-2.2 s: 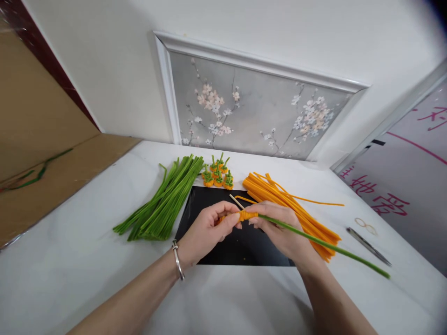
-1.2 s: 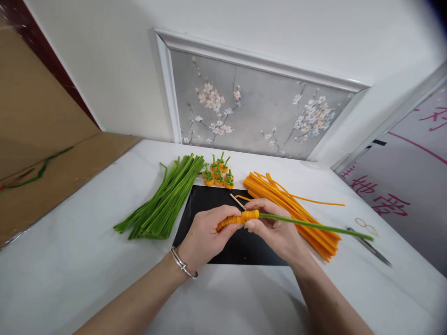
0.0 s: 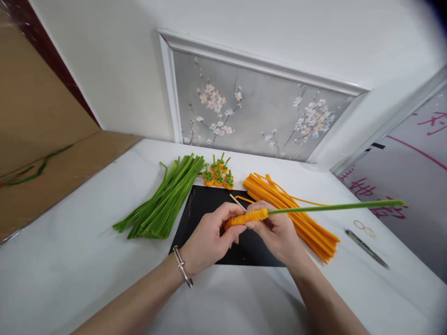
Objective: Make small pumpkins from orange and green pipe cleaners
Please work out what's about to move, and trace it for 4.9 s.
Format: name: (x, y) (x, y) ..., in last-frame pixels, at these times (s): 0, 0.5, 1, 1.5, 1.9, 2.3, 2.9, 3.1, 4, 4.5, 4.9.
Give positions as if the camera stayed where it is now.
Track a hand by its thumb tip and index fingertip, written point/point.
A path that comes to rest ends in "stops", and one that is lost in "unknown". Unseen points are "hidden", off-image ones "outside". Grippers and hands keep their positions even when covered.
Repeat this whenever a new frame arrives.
orange pipe cleaner coil on green stem: (247, 217) (236, 206) (226, 199) (221, 194) (233, 199) (228, 194) (229, 198) (230, 195) stops
left hand: (244, 227)/(245, 220) (230, 213)/(239, 203) (225, 203)/(225, 186) (216, 195)/(225, 186) (233, 210)/(234, 188) (232, 209)/(227, 184) (233, 210)/(232, 192) (235, 213)/(234, 196) (240, 210)/(236, 200) (236, 207)/(233, 196) (235, 208)/(230, 190)
right hand: (247, 221)/(248, 219) (268, 209)/(261, 192) (248, 224)/(240, 212) (252, 222)/(239, 218) (253, 217)/(242, 208) (245, 227)/(238, 227) (265, 215)/(252, 214) (251, 214)/(247, 218) (244, 219)/(241, 214) (248, 221)/(242, 221) (249, 222)/(243, 225)

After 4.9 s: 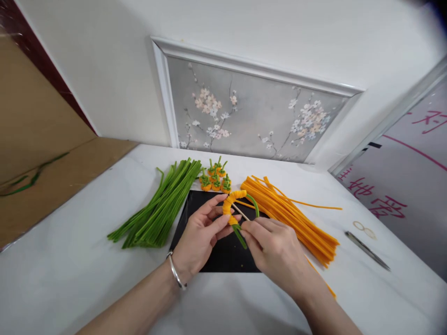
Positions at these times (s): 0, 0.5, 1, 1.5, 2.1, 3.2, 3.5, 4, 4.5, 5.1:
left hand: (232, 215)/(227, 196) (229, 212)/(229, 199) (236, 219)/(235, 204) (230, 213)/(231, 201) (232, 216)/(230, 205) (231, 214)/(223, 209) (231, 213)/(224, 209) (229, 213)/(225, 211) (225, 211)/(221, 205) (228, 213)/(223, 208)
right hand: (246, 229)/(241, 232) (249, 238)/(248, 250) (245, 233)/(244, 243) (244, 233)/(241, 235) (239, 236)/(237, 242) (239, 241)/(233, 246) (241, 238)/(234, 242) (237, 241)/(231, 244) (237, 232)/(233, 222) (237, 234)/(231, 231)

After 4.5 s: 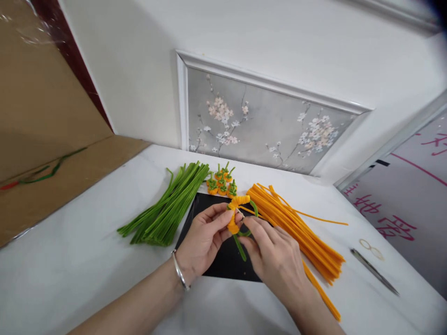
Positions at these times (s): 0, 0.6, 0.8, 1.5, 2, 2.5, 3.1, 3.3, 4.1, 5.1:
orange pipe cleaner coil on green stem: (234, 207) (237, 211) (232, 209) (241, 215) (251, 231) (250, 236) (246, 234) (244, 237) (252, 234) (255, 229)
left hand: (235, 213)/(231, 208) (237, 216)/(232, 210) (233, 212)/(228, 206) (241, 219)/(237, 214) (244, 230)/(247, 223) (247, 232)/(248, 233) (249, 227)/(243, 224) (248, 227)/(243, 227) (247, 239)/(261, 222) (250, 235)/(253, 218)
right hand: (245, 235)/(241, 225) (244, 238)/(238, 234) (248, 240)/(236, 238) (241, 241)/(232, 234) (259, 220)/(254, 221) (253, 223)/(251, 231) (280, 209)/(276, 209) (263, 227)/(255, 212) (265, 229)/(259, 237) (266, 225)/(265, 240)

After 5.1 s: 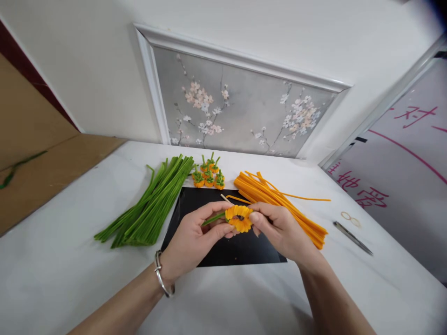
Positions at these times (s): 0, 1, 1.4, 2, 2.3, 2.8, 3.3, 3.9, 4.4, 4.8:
orange pipe cleaner coil on green stem: (239, 219) (236, 217) (232, 208) (231, 209) (235, 207) (244, 216) (224, 238) (223, 221) (227, 218) (225, 217)
left hand: (233, 226)/(236, 209) (230, 222)/(232, 208) (229, 216)/(227, 202) (219, 206)/(217, 223) (217, 204)/(212, 222) (206, 195)/(225, 206) (234, 224)/(233, 238) (224, 214)/(227, 214) (228, 227)/(235, 205) (228, 224)/(234, 207)
right hand: (249, 213)/(250, 228) (253, 213)/(245, 201) (247, 213)/(236, 204) (251, 210)/(245, 207) (260, 203)/(255, 208) (258, 206)/(255, 213) (241, 218)/(239, 223) (252, 215)/(248, 220) (237, 222)/(236, 221) (240, 227)/(236, 234)

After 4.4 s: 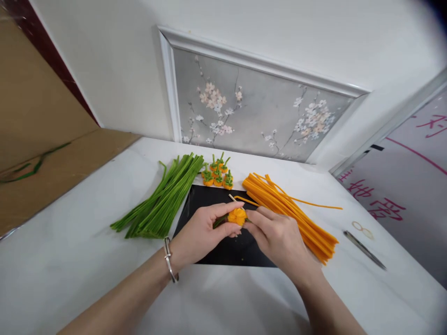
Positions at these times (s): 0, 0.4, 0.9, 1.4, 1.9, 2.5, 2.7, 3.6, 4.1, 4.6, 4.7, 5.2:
orange pipe cleaner coil on green stem: (237, 217) (234, 216) (236, 214) (238, 211) (237, 214) (237, 215) (235, 219) (233, 213) (226, 212) (230, 212) (232, 213) (243, 219)
left hand: (238, 225)/(245, 204) (238, 223)/(244, 206) (237, 215)/(241, 208) (236, 208)/(243, 201) (240, 220)/(244, 206) (234, 226)/(246, 203) (233, 222)/(247, 210) (234, 203)/(232, 208) (228, 203)/(236, 205) (230, 200)/(236, 204) (234, 202)/(239, 208) (244, 216)/(247, 214)
right hand: (247, 221)/(245, 220) (249, 226)/(245, 233) (243, 224)/(241, 201) (248, 215)/(240, 203) (247, 212)/(244, 222) (248, 217)/(244, 222) (246, 219)/(241, 219) (248, 220)/(237, 216) (271, 203)/(265, 193) (245, 224)/(232, 216) (244, 225)/(231, 224) (257, 217)/(252, 227)

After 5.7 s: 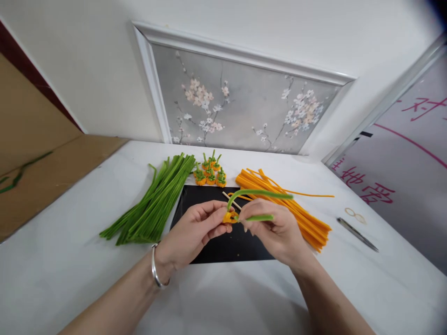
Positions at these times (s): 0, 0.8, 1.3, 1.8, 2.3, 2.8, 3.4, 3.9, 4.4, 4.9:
orange pipe cleaner coil on green stem: (230, 216) (231, 225) (230, 219) (233, 218) (236, 230) (228, 219) (225, 215) (222, 215) (229, 214) (235, 226)
left hand: (231, 210)/(236, 211) (243, 232)/(246, 226) (238, 228)/(237, 215) (232, 217)/(228, 213) (239, 228)/(249, 226) (231, 212)/(233, 212) (225, 209)/(228, 213) (223, 207)/(215, 204) (225, 224)/(239, 217) (238, 230)/(249, 237)
right hand: (245, 222)/(239, 225) (242, 221)/(233, 223) (243, 229)/(230, 232) (242, 233)/(230, 238) (240, 221)/(230, 227) (237, 220)/(231, 216) (225, 231)/(222, 234) (228, 230)/(223, 230) (230, 236)/(207, 237) (237, 217)/(233, 218)

